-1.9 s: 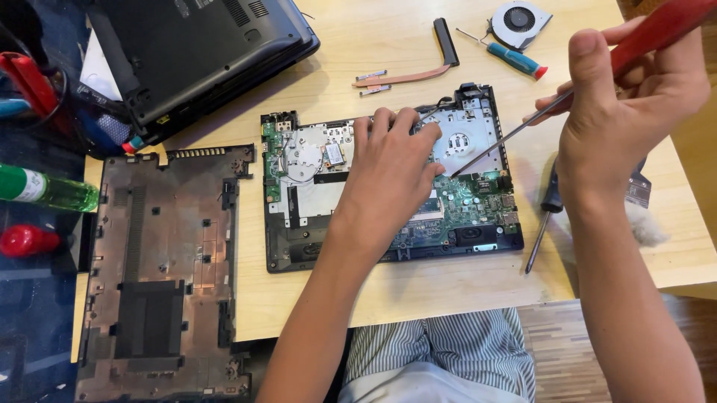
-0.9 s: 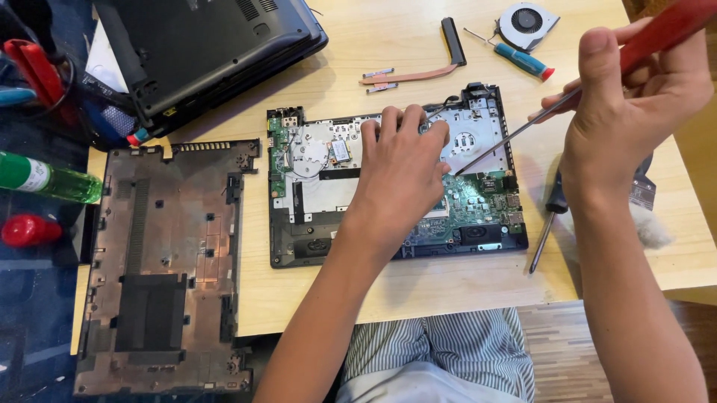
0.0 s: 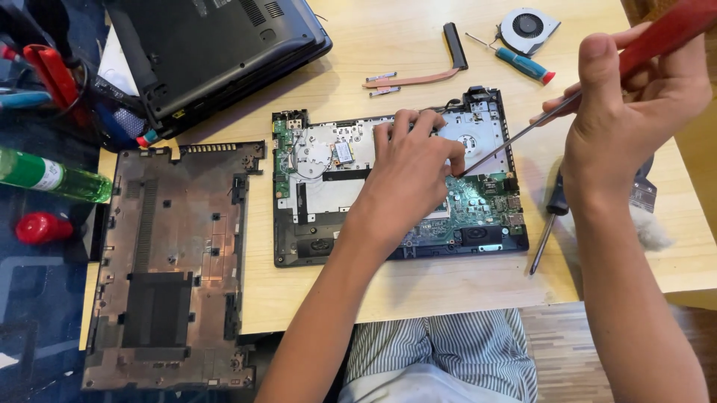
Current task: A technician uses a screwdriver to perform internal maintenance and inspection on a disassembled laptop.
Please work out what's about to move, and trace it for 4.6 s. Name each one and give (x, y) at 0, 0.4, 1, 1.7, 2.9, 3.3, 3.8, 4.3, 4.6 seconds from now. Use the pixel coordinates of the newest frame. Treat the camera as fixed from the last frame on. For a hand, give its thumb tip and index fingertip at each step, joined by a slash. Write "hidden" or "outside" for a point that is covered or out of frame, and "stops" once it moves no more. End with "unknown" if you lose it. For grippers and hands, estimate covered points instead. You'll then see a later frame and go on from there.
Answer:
long red-handled screwdriver: (627, 62) (623, 67) (615, 92) (601, 109) (565, 77) (553, 77) (535, 76) (537, 76) (562, 79)
left hand: (438, 171)/(457, 179) (436, 176)/(457, 182) (445, 178)/(456, 185) (440, 178)/(456, 185) (486, 169)/(475, 175) (491, 162)/(489, 164) (486, 156)/(494, 152) (486, 151)/(500, 153) (489, 158)/(501, 147)
right hand: (597, 25)/(612, 45) (591, 34)/(608, 47) (569, 59)/(607, 68) (524, 118)/(554, 92) (521, 97)/(535, 17) (478, 87)/(547, 60) (470, 105)/(516, 85) (492, 100)/(512, 57) (514, 110)/(533, 68)

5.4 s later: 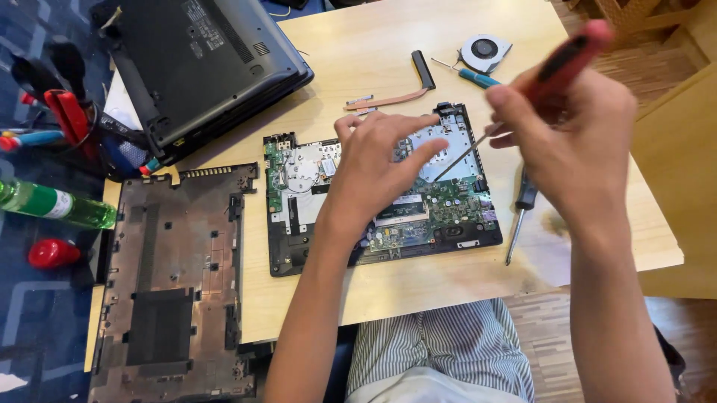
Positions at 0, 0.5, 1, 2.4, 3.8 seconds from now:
long red-handled screwdriver: (536, 95) (705, 114) (685, 109) (525, 60) (520, 75)
left hand: (445, 145)/(438, 120) (380, 133)/(382, 134) (392, 142)/(392, 140) (356, 121)/(372, 128) (351, 115)/(365, 138)
right hand: (495, 85)/(512, 93) outside outside/(713, 88) (546, 28)/(530, 46) (538, 41)/(534, 56)

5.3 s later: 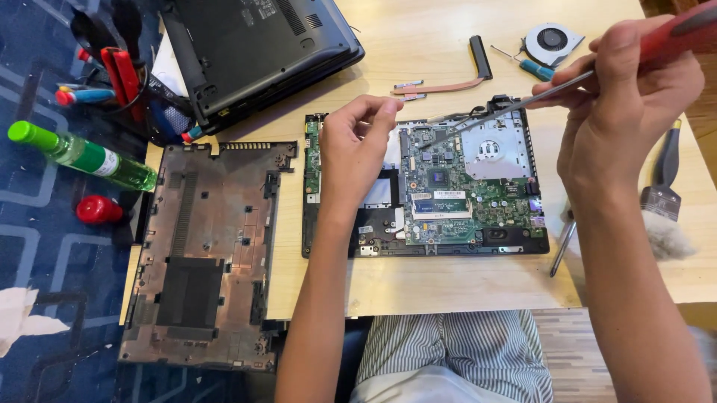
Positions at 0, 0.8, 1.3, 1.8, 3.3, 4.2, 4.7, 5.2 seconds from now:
long red-handled screwdriver: (605, 69) (543, 73) (539, 79) (498, 103) (435, 87) (431, 100) (466, 97) outside
tiny black screw: hidden (413, 183) (413, 183) (413, 183) hidden hidden hidden (506, 129)
left hand: (390, 104)/(404, 108) (408, 168)/(408, 149) (408, 179)/(412, 156) (403, 179)/(415, 159) (429, 151)/(432, 145) (443, 157)/(445, 148) (446, 160)/(449, 159) (450, 148)/(449, 112)
right hand: (613, 24)/(598, 47) (507, 52)/(509, 75) (503, 56)/(510, 79) (446, 80)/(466, 111) (416, 127)/(414, 91) (411, 133)/(437, 119) (416, 131)/(467, 114) (691, 56)/outside

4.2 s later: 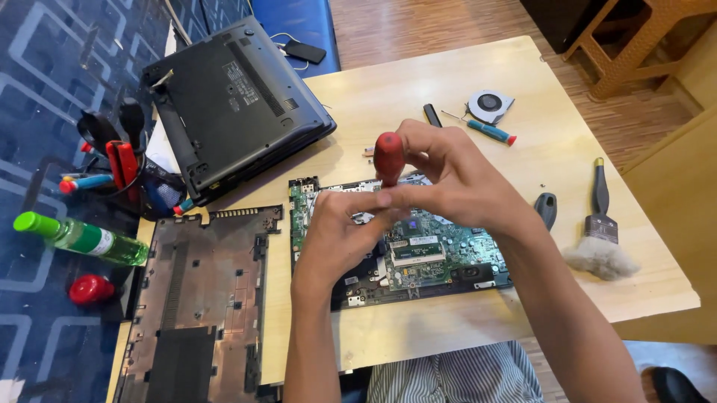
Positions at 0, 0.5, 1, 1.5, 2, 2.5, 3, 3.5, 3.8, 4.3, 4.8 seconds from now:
long red-handled screwdriver: (389, 170) (415, 166) (615, 117) (690, 132) (681, 126) (677, 135) (697, 138) (701, 143) (716, 143) (698, 145) (694, 148)
tiny black screw: hidden hidden (460, 181) (547, 184) (524, 169) (512, 175) (524, 176) stops
left hand: (408, 211)/(408, 203) (411, 213)/(415, 212) (413, 202)/(409, 172) (413, 202)/(415, 188) (459, 208)/(457, 181) (529, 182)/(527, 174) (529, 186)/(525, 191) (533, 192)/(523, 196) (523, 191)/(513, 197) (539, 190)/(529, 182) (541, 184)/(527, 190)
right hand: (376, 196)/(395, 184) (380, 195)/(418, 178) (574, 124)/(591, 106) (667, 121)/(677, 121) (701, 105)/(704, 106) (694, 108)/(698, 117) (715, 112)/outside outside outside outside (711, 127)/(713, 138)

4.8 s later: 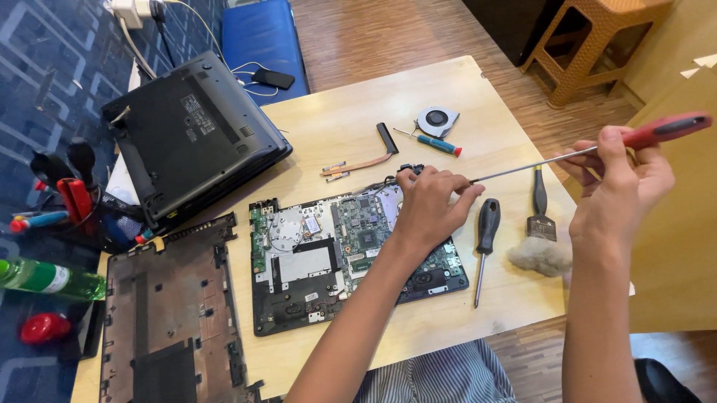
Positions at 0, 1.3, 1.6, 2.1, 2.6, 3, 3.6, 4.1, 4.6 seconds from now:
long red-handled screwdriver: (599, 148) (540, 109) (468, 93) (460, 120) (463, 123) (469, 121) (465, 123) (474, 119) (479, 120)
tiny black screw: (472, 182) (416, 170) hidden hidden hidden hidden hidden hidden hidden
left hand: (480, 189)/(471, 195) (417, 178)/(416, 184) (362, 189)/(365, 194) (352, 197)/(359, 197) (343, 195)/(350, 218) (346, 190)/(362, 207) (352, 190)/(361, 191) (351, 191)/(355, 194) (366, 200)/(356, 198)
right hand: (609, 128)/(613, 138) (543, 88)/(548, 95) (466, 72)/(466, 77) (459, 100)/(469, 97) (470, 102)/(478, 99) (481, 105)/(482, 103) (479, 106)/(478, 104) (486, 101)/(485, 102) (488, 101)/(490, 99)

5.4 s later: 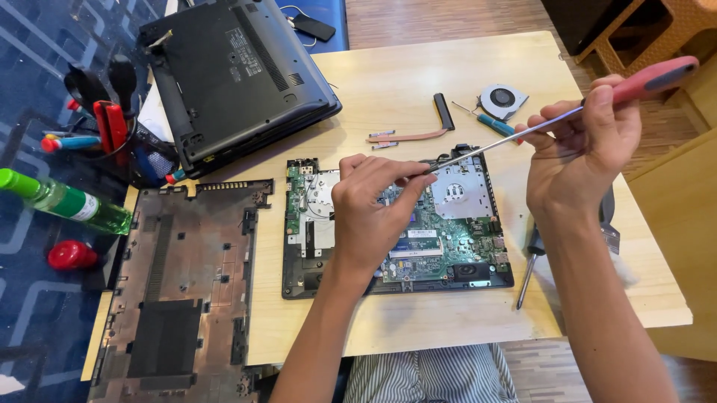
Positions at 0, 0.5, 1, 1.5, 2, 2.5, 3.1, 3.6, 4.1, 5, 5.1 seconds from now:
long red-handled screwdriver: (580, 109) (579, 113) (568, 113) (569, 110) (566, 113) (561, 111) (563, 110) (558, 113) (558, 114) (495, 86) (473, 80)
left hand: (433, 176)/(428, 173) (426, 173)/(423, 174) (424, 176)/(421, 170) (392, 168)/(399, 159) (411, 174)/(413, 173) (408, 175)/(411, 174) (410, 176)/(412, 176) (410, 174)/(412, 175) (412, 174)/(410, 173) (371, 131)/(391, 131) (360, 141)/(389, 143)
right hand: (602, 87)/(601, 84) (595, 91)/(598, 86) (583, 90)/(588, 83) (584, 90)/(591, 87) (579, 91)/(586, 88) (577, 92)/(583, 87) (576, 91)/(584, 89) (573, 95)/(582, 90) (572, 94)/(581, 90) (475, 76)/(497, 65) (452, 71)/(471, 63)

